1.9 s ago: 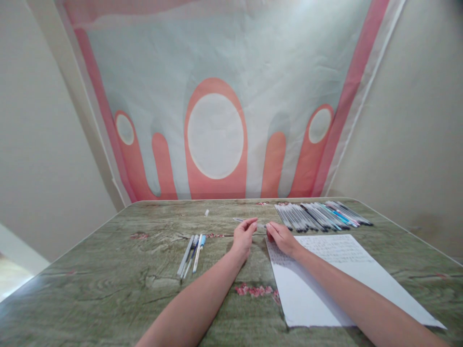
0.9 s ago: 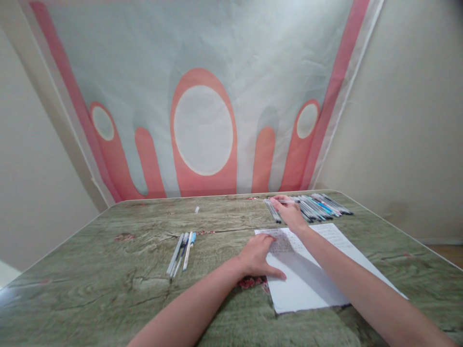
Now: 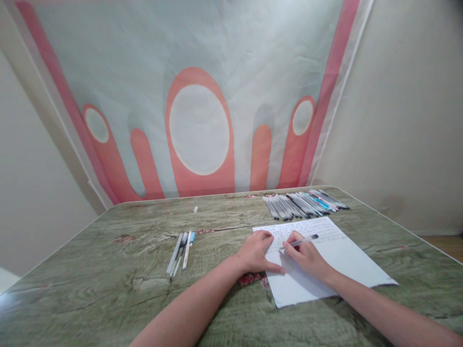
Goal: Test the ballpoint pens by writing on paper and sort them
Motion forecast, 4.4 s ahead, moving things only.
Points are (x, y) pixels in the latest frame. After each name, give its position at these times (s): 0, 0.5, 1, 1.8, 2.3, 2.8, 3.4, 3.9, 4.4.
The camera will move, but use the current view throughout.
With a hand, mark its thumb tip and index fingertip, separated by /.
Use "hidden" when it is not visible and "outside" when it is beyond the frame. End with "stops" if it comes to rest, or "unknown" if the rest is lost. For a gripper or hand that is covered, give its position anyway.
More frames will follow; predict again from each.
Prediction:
grey pen with black end: (300, 242) (300, 242) (301, 242) (302, 240) (281, 214) (275, 215) stops
right hand: (286, 243)/(290, 249) (287, 244)/(291, 249) (287, 244)/(290, 249) (288, 240)/(293, 247) (268, 211)/(268, 214) (264, 211)/(262, 213) stops

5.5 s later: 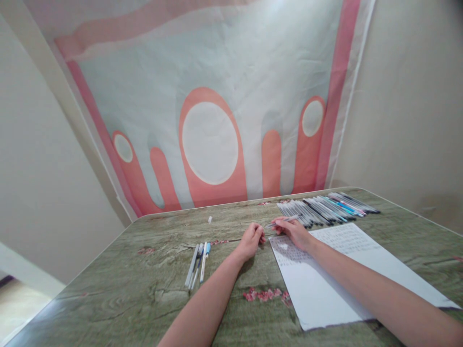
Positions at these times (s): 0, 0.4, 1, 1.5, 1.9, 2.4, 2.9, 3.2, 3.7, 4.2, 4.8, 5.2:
grey pen with black end: (282, 222) (282, 221) (282, 222) (282, 223) (282, 223) (281, 224) (283, 222) (280, 223) (282, 227) (274, 233) stops
clear pen cap: (210, 219) (210, 219) (210, 219) (210, 219) (210, 219) (210, 219) (210, 219) (224, 218) (252, 218) (255, 222) stops
left hand: (262, 228)/(263, 234) (262, 228)/(263, 233) (261, 228)/(262, 233) (261, 227)/(261, 233) (262, 228)/(262, 234) (262, 229)/(262, 234) (226, 219)/(229, 214) (212, 222)/(215, 223) (251, 215)/(249, 216) (254, 218)/(252, 220) (252, 217)/(255, 220) (251, 216)/(255, 220)
right hand: (277, 223)/(273, 223) (277, 223)/(273, 224) (276, 224)/(271, 224) (276, 224)/(270, 224) (276, 225)/(271, 225) (276, 226)/(270, 226) (277, 225)/(272, 223) (276, 225)/(271, 225) (277, 226)/(270, 223) (272, 236)/(267, 231) (272, 237)/(262, 229) (271, 238)/(260, 230)

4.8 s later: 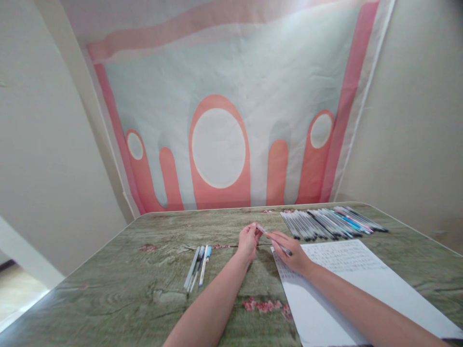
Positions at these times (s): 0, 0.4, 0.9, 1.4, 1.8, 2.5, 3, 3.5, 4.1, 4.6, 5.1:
grey pen with black end: (275, 242) (274, 242) (274, 240) (265, 232) (284, 227) (285, 224) hidden hidden hidden hidden hidden
clear pen cap: (260, 227) (260, 226) (263, 226) (252, 221) (278, 217) (280, 215) hidden hidden hidden hidden hidden
sheet of paper with writing: (350, 289) (350, 289) (350, 289) (350, 289) (357, 279) (353, 281) stops
white pen: (203, 265) (203, 265) (203, 265) (203, 265) (203, 265) (203, 265) (203, 265) (203, 265) (203, 265) (220, 264) (235, 264)
left hand: (256, 224)/(258, 227) (255, 222)/(258, 227) (263, 227)/(260, 222) (256, 225)/(246, 217) (284, 252)/(282, 237) (286, 257)/(287, 247) (248, 245)/(247, 243) (206, 260)/(207, 261) (204, 260)/(207, 261) (217, 261)/(219, 252) (243, 257)/(242, 252)
right hand: (275, 245)/(265, 237) (274, 247)/(263, 237) (273, 242)/(264, 235) (275, 241)/(270, 237) (287, 228)/(286, 230) (288, 231)/(290, 235) (286, 237)/(287, 240) (283, 239)/(284, 242) stops

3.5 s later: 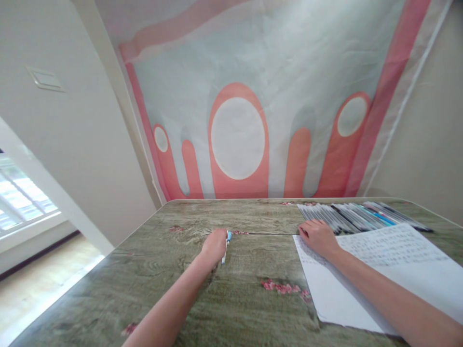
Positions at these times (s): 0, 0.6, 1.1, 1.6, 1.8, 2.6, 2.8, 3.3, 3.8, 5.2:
sheet of paper with writing: (380, 274) (380, 274) (380, 274) (380, 274) (380, 274) (380, 274) (380, 274) (360, 277) (350, 271) (350, 271)
white pen: (225, 251) (225, 251) (241, 247) (256, 244) (273, 239) (278, 232) (274, 232) (270, 226) (269, 217) (270, 217)
thin ink refill: hidden hidden hidden hidden hidden (273, 232) hidden hidden hidden (294, 217)
left hand: (226, 241)/(227, 242) (225, 241)/(227, 242) (236, 243)/(237, 235) (261, 241)/(260, 238) (276, 237)/(275, 234) (282, 238)/(273, 228) (276, 237)/(272, 231) (267, 238)/(267, 234) (272, 224)/(273, 226) (271, 224)/(272, 222)
right hand: (302, 228)/(303, 232) (302, 229)/(302, 232) (302, 229)/(302, 232) (301, 228)/(302, 232) (301, 228)/(302, 232) (301, 226)/(298, 227) (299, 227)/(294, 224) (290, 233)/(288, 231) (281, 241)/(278, 233) (306, 214)/(305, 215)

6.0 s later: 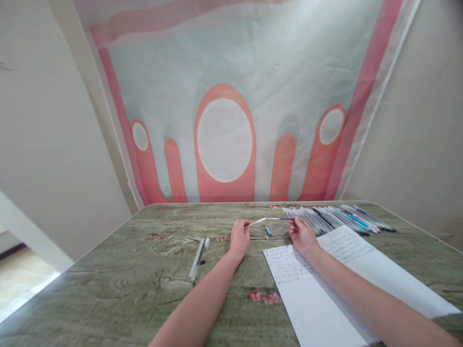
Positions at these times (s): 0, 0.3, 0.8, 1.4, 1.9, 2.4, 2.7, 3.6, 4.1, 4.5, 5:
white pen: (255, 223) (256, 225) (257, 222) (258, 223) (258, 222) (262, 225) (264, 227) stops
left hand: (248, 229)/(251, 226) (250, 230)/(252, 227) (255, 228)/(256, 225) (255, 229)/(256, 226) (254, 229)/(255, 226) (256, 231)/(258, 229) stops
right hand: (295, 218)/(296, 220) (296, 218)/(295, 221) (271, 237)/(267, 236) (268, 243)/(266, 245) (269, 240)/(262, 240) (286, 221)/(284, 218) (287, 220)/(287, 217) (281, 224)/(281, 219) (280, 226)/(279, 221) stops

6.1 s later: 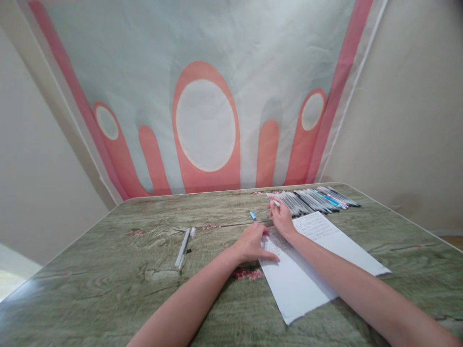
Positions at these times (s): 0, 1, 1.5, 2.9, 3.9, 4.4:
white pen: (276, 203) (298, 238) (299, 238) (271, 209) (271, 212) (273, 212)
left hand: (278, 261)/(270, 236) (277, 264)/(271, 240) (277, 264)/(271, 240) (251, 218)/(257, 215) (253, 220)/(255, 217) (257, 221)/(259, 218)
right hand: (273, 204)/(269, 199) (286, 245)/(289, 248) (286, 246)/(289, 249) (266, 207)/(265, 207) (272, 207)/(267, 213) (273, 207)/(269, 213)

